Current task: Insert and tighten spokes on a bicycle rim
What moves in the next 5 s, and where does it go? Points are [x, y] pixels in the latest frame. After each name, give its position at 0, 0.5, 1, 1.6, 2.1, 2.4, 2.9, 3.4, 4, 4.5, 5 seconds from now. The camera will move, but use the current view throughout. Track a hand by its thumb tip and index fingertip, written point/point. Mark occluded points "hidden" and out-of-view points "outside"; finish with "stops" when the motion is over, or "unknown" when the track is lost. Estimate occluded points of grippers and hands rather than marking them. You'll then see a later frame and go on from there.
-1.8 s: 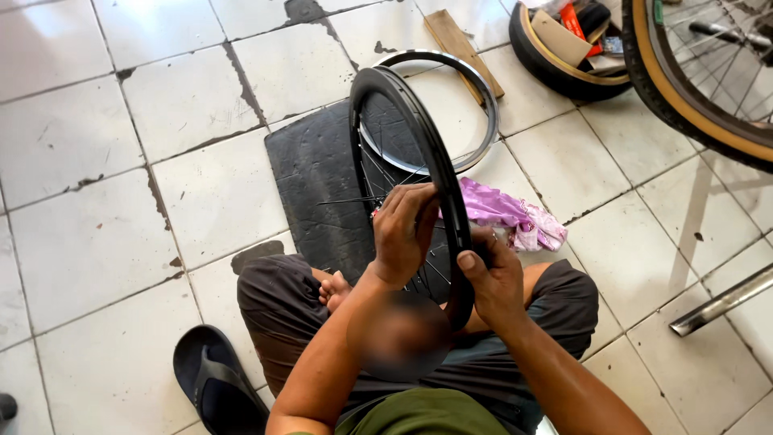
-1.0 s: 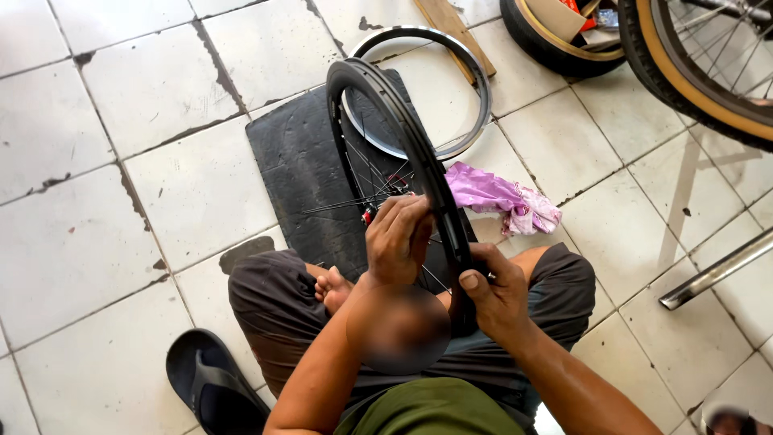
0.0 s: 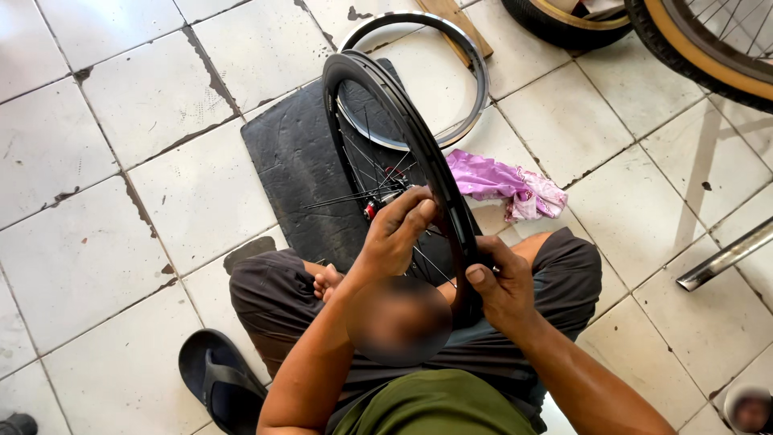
black spoked bicycle wheel: [401, 187] [400, 190] [401, 199] [400, 200] [404, 191] [410, 190] [408, 189] [402, 195] [400, 177] [393, 170] [400, 170]
long bent silver wire tool: hidden hidden hidden [592, 174] [668, 223] hidden hidden hidden hidden [531, 153] [643, 153]
left hand: [428, 203]/[449, 204] [426, 211]/[434, 217] [422, 209]/[424, 210] [421, 208]/[424, 206] [423, 212]/[423, 209] [425, 216]/[422, 210] [424, 224]/[425, 213] [420, 221]/[416, 217] [421, 217]/[417, 213] [423, 215]/[420, 214] [434, 208]/[435, 209]
right hand: [477, 265]/[464, 248] [489, 238]/[464, 225] [467, 252]/[458, 238] [533, 199]/[532, 194] [507, 215]/[503, 202] [529, 180]/[546, 140] [482, 208]/[480, 209] [459, 224]/[459, 223] [424, 211]/[432, 209] [492, 181]/[495, 180] [501, 210]/[519, 193]

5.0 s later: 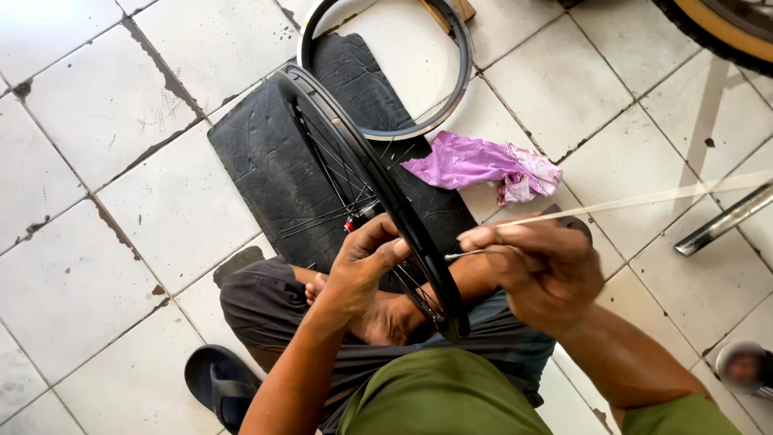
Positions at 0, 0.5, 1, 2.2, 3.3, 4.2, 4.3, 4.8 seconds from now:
black spoked bicycle wheel: [372, 203] [377, 208] [378, 209] [368, 213] [365, 218] [365, 222] [365, 223] [380, 220]
long bent silver wire tool: [640, 197] [590, 129] [650, 295] [622, 299] [614, 315] [645, 209] [629, 176] [565, 162]
small silver spoke nipple: [451, 256] [442, 272] [437, 253] hidden hidden hidden hidden hidden
left hand: [412, 243]/[414, 242] [407, 244]/[407, 247] [411, 244]/[410, 246] [413, 245]/[409, 245] [405, 249]/[399, 254] [417, 251]/[424, 233] [420, 251]/[426, 235] [414, 235]/[422, 259]
right hand: [482, 255]/[501, 240] [460, 255]/[457, 234] [463, 268]/[469, 270] [432, 263]/[427, 260] [428, 267]/[420, 267] [458, 251]/[466, 244] [463, 232]/[471, 228] [446, 241]/[443, 227]

